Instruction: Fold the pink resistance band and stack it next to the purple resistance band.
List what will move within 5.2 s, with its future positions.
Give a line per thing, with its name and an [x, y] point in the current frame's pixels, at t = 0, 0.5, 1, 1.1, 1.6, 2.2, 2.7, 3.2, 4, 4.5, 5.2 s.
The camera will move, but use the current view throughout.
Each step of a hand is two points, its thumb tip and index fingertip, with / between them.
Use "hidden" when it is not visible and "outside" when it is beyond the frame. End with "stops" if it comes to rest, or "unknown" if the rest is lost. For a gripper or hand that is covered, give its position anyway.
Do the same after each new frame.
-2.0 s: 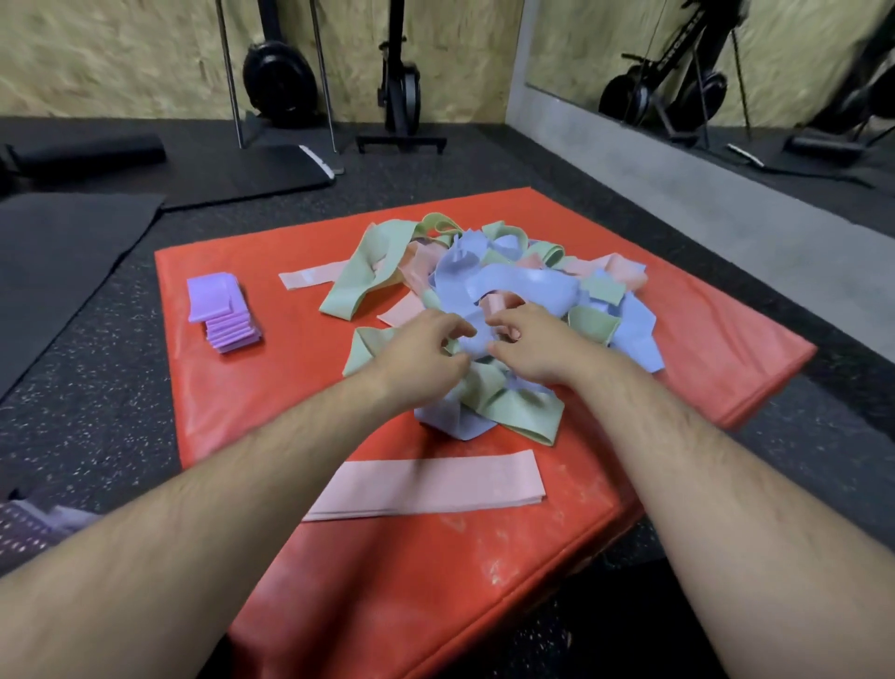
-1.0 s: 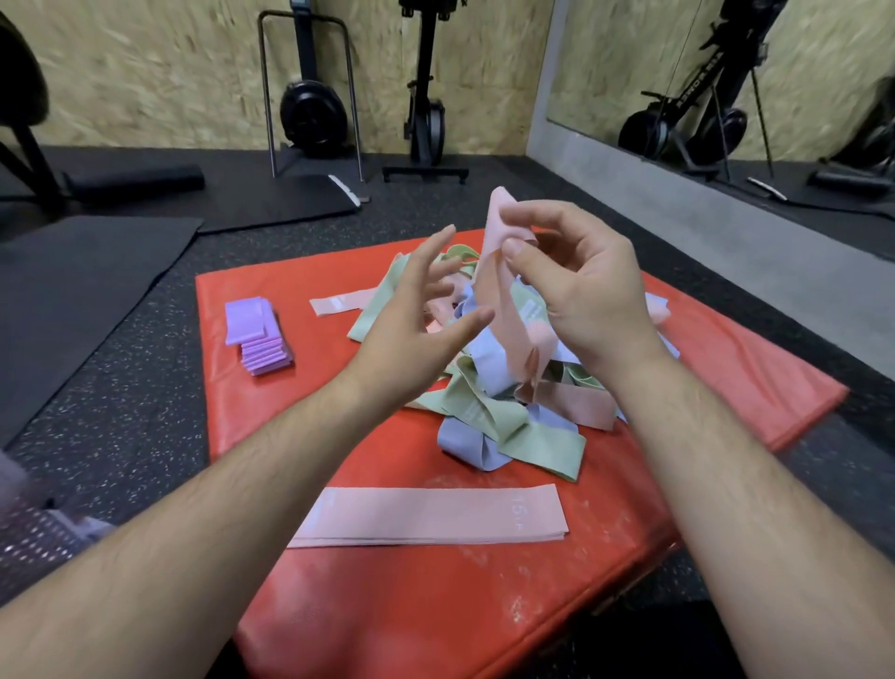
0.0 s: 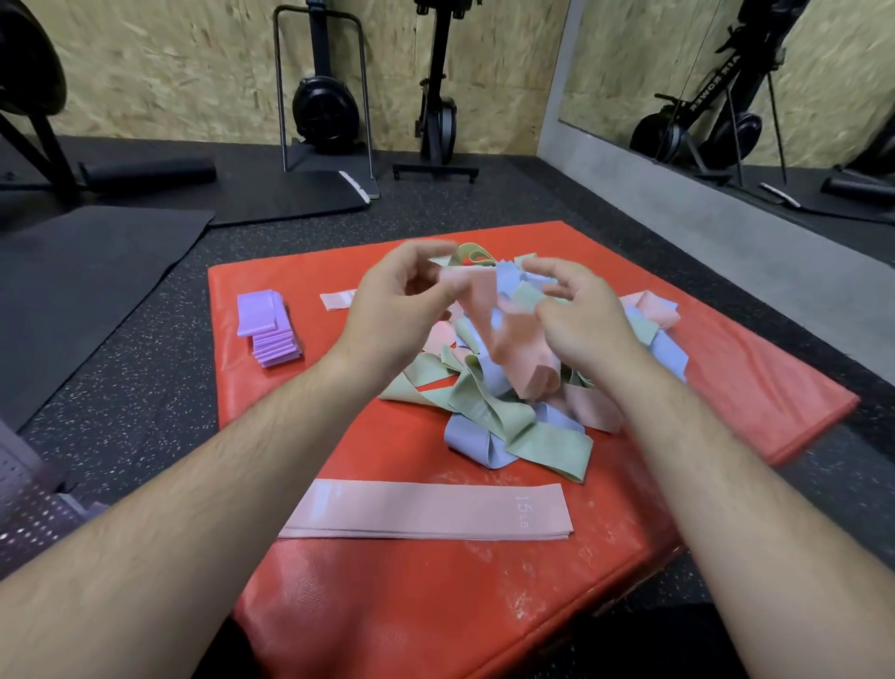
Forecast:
pink resistance band: [506, 329] [438, 295] [380, 317] [379, 319] [396, 345] [362, 328] [399, 356] [427, 458] [429, 480] [435, 482] [438, 500]
left hand: [461, 281]/[457, 252] [410, 248]/[410, 250] [343, 232]/[335, 250] [337, 232]/[324, 255] [383, 265]/[357, 271] [304, 228]/[275, 259] [260, 297]/[236, 317] [295, 462]/[284, 457] [306, 490]/[295, 472] [327, 553]/[340, 511] [517, 469]/[518, 444]
right hand: [544, 304]/[514, 265] [445, 284]/[439, 296] [407, 374]/[411, 359] [420, 376]/[423, 367] [380, 332]/[379, 301] [376, 385]/[380, 371] [521, 406]/[522, 398] [565, 495]/[563, 473] [560, 518]/[556, 511] [559, 517]/[553, 513] [621, 434]/[607, 407]

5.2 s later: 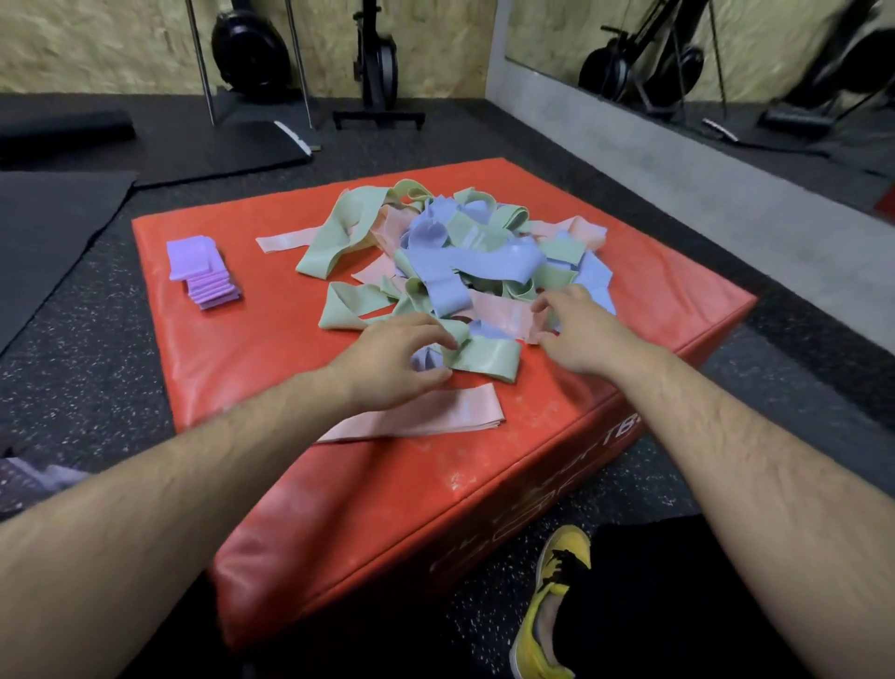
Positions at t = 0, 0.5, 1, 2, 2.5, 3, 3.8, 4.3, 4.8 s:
pink resistance band: [506, 315] [510, 312] [503, 274] [386, 301] [352, 280] [359, 298] [366, 408] [364, 419] [364, 416]
left hand: [448, 370]/[450, 350] [476, 340]/[489, 323] [464, 300]/[470, 292] [333, 229]/[352, 246] [285, 243]/[280, 256] [231, 275]/[228, 287] [242, 403]/[219, 403] [250, 414]/[228, 406] [308, 338]/[301, 340]
right hand: [545, 337]/[533, 316] [546, 319]/[524, 299] [528, 244]/[525, 244] [347, 267]/[346, 248] [383, 304]/[399, 296] [472, 314]/[483, 307] [486, 391]/[491, 385] [481, 408]/[485, 401] [418, 333]/[420, 340]

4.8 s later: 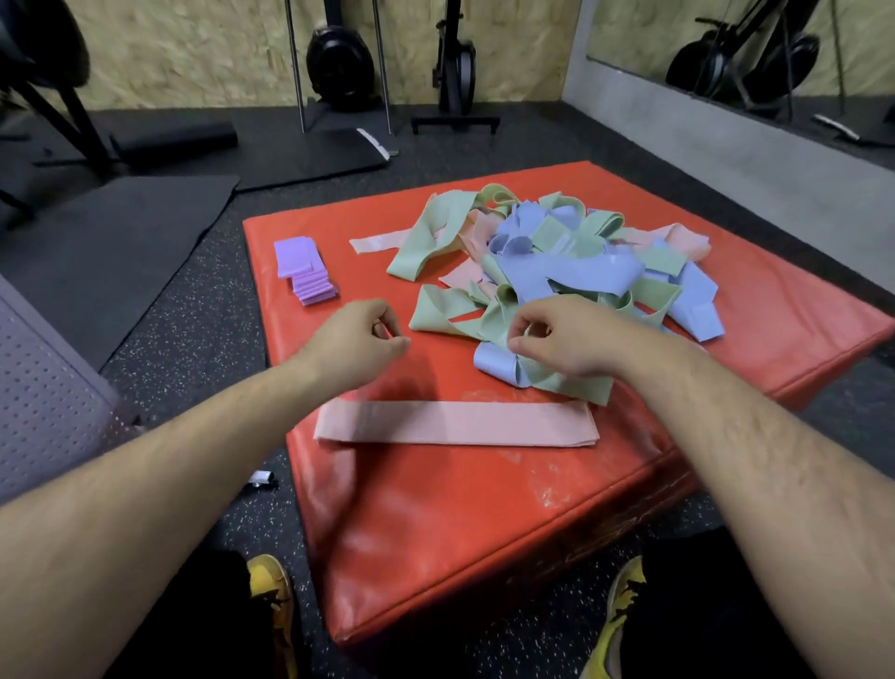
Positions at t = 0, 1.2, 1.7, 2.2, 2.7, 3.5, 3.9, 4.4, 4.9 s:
pink resistance band: [463, 276] [459, 260] [453, 226] [441, 234] [447, 255] [458, 373] [457, 415] [456, 416] [452, 424]
left hand: [405, 338]/[398, 340] [442, 283]/[441, 281] [458, 228]/[466, 199] [457, 195]/[443, 199] [369, 201]/[364, 217] [341, 362]/[329, 364] [339, 404]/[325, 405] [348, 407]/[334, 400] [375, 346]/[365, 350]
right hand: [513, 339]/[514, 347] [457, 269]/[458, 280] [458, 220]/[454, 209] [460, 222]/[453, 229] [482, 280]/[491, 272] [579, 370]/[584, 375] [576, 413]/[580, 409] [573, 422]/[569, 417] [520, 353]/[520, 360]

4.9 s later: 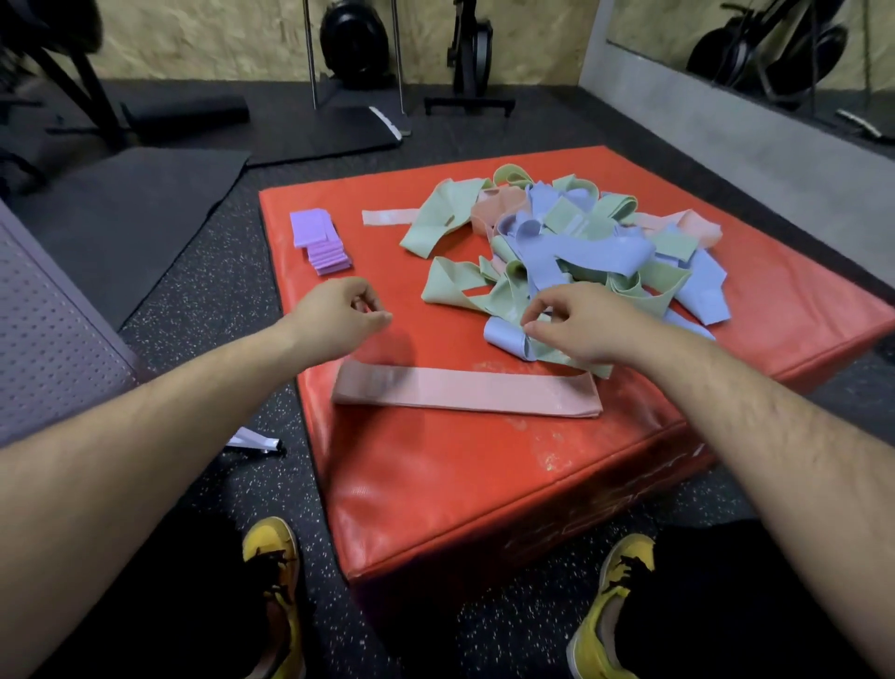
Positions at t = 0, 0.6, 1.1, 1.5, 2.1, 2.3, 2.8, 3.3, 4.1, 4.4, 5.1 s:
pink resistance band: [390, 216] [390, 216] [399, 211] [404, 180] [434, 226] [431, 231] [407, 228] [427, 201] [472, 331] [465, 380] [467, 387]
left hand: [389, 314]/[379, 317] [387, 227]/[389, 217] [354, 233]/[358, 220] [388, 204]/[386, 192] [430, 221]/[441, 243] [434, 229]/[437, 255] [359, 187]/[356, 213] [325, 152]/[321, 180] [354, 311]/[344, 314] [352, 368]/[336, 358] [356, 372]/[344, 369]
right hand: [530, 326]/[529, 332] [417, 228]/[406, 227] [369, 237]/[372, 222] [408, 193]/[395, 170] [470, 236]/[454, 221] [451, 258]/[422, 216] [421, 251]/[432, 250] [504, 239]/[516, 233] [603, 339]/[608, 342] [596, 383]/[598, 382] [580, 383]/[583, 376]

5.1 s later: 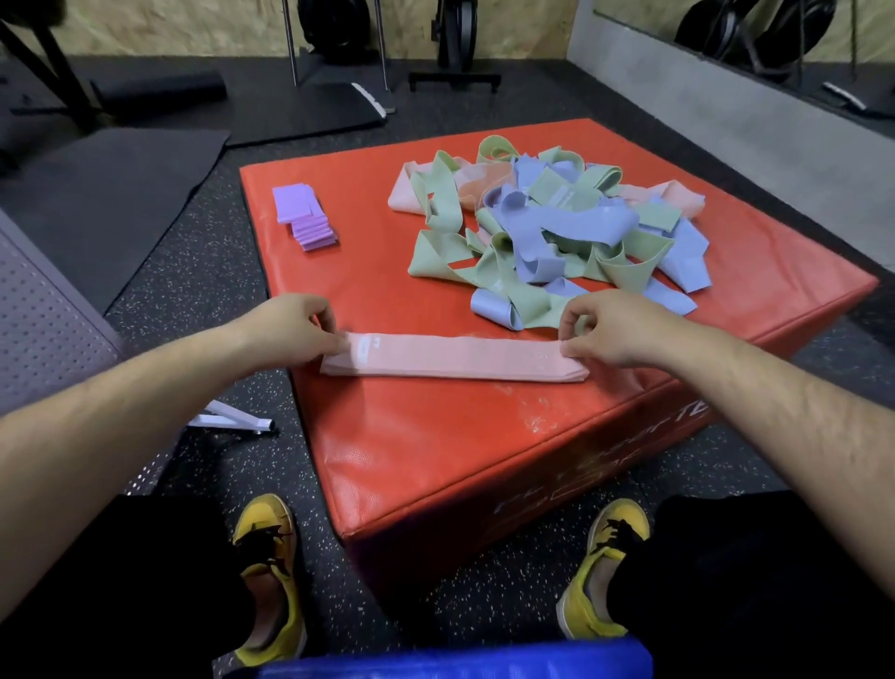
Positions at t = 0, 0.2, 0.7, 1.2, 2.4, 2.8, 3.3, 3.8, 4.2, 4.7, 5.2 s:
pink resistance band: [477, 239] [477, 239] [482, 223] [487, 209] [508, 219] [482, 232] [484, 216] [459, 222] [457, 232] [449, 218] [430, 213]
left hand: [344, 344]/[332, 341] [365, 287]/[353, 293] [454, 228]/[464, 228] [456, 220]/[465, 218] [474, 136]/[480, 137] [472, 175]/[475, 172] [504, 185]/[498, 191] [481, 142]/[472, 152] [456, 142]/[449, 158] [396, 147]/[387, 153] [330, 163]/[319, 169]
right hand: [564, 349]/[567, 342] [544, 286]/[552, 288] [483, 226]/[477, 236] [498, 203]/[502, 233] [540, 110]/[528, 107] [507, 141]/[505, 119] [516, 119]/[516, 136] [495, 143]/[493, 144] [461, 176]/[464, 177] [423, 180]/[443, 194] [496, 234]/[510, 239]

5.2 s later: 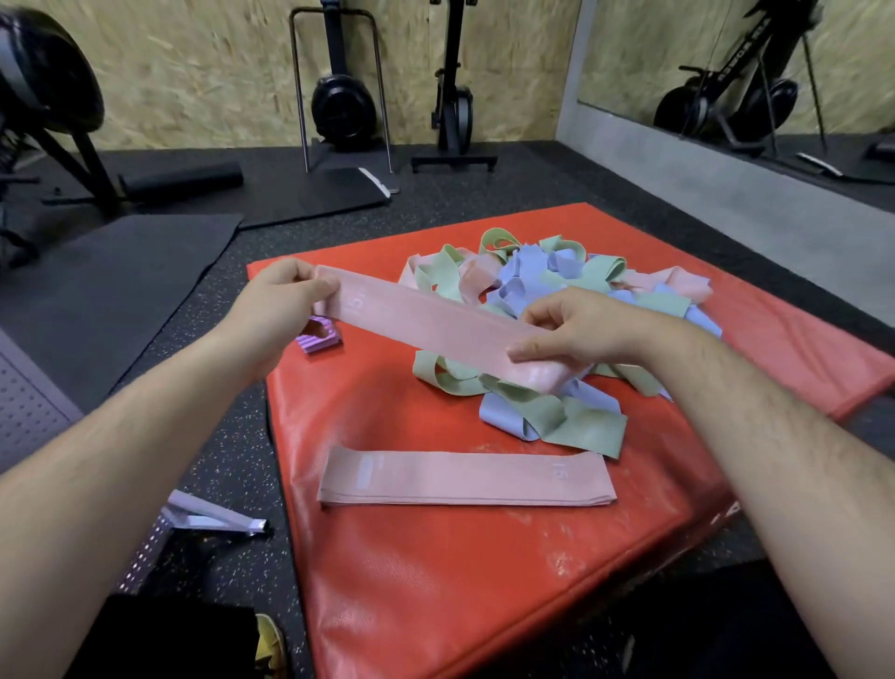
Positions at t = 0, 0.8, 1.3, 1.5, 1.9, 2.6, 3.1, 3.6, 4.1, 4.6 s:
pink resistance band: [436, 326] [458, 415] [463, 463] [465, 468] [467, 470] [462, 484] stops
pink resistance band: [477, 274] [477, 274] [477, 274] [477, 274] [477, 274] [477, 274] [477, 274] [444, 247] [472, 283] [474, 279]
green resistance band: [443, 272] [443, 272] [443, 272] [443, 272] [443, 272] [443, 272] [443, 272] [468, 298] [434, 401] [431, 418]
left hand: [334, 282]/[322, 291] [332, 386]/[331, 390] [345, 462]/[330, 454] [347, 467]/[329, 455] [352, 469]/[347, 466] [412, 345]/[409, 334] [387, 317]/[384, 296] [415, 295]/[403, 250] [443, 273]/[427, 217] [472, 317]/[467, 260]
right hand: [506, 350]/[520, 353] [604, 432]/[615, 436] [609, 478]/[617, 483] [609, 482]/[604, 465] [604, 487]/[599, 483] [463, 331]/[449, 339] [413, 310]/[407, 314] [463, 237]/[436, 226] [506, 211]/[471, 176] [526, 221]/[511, 167]

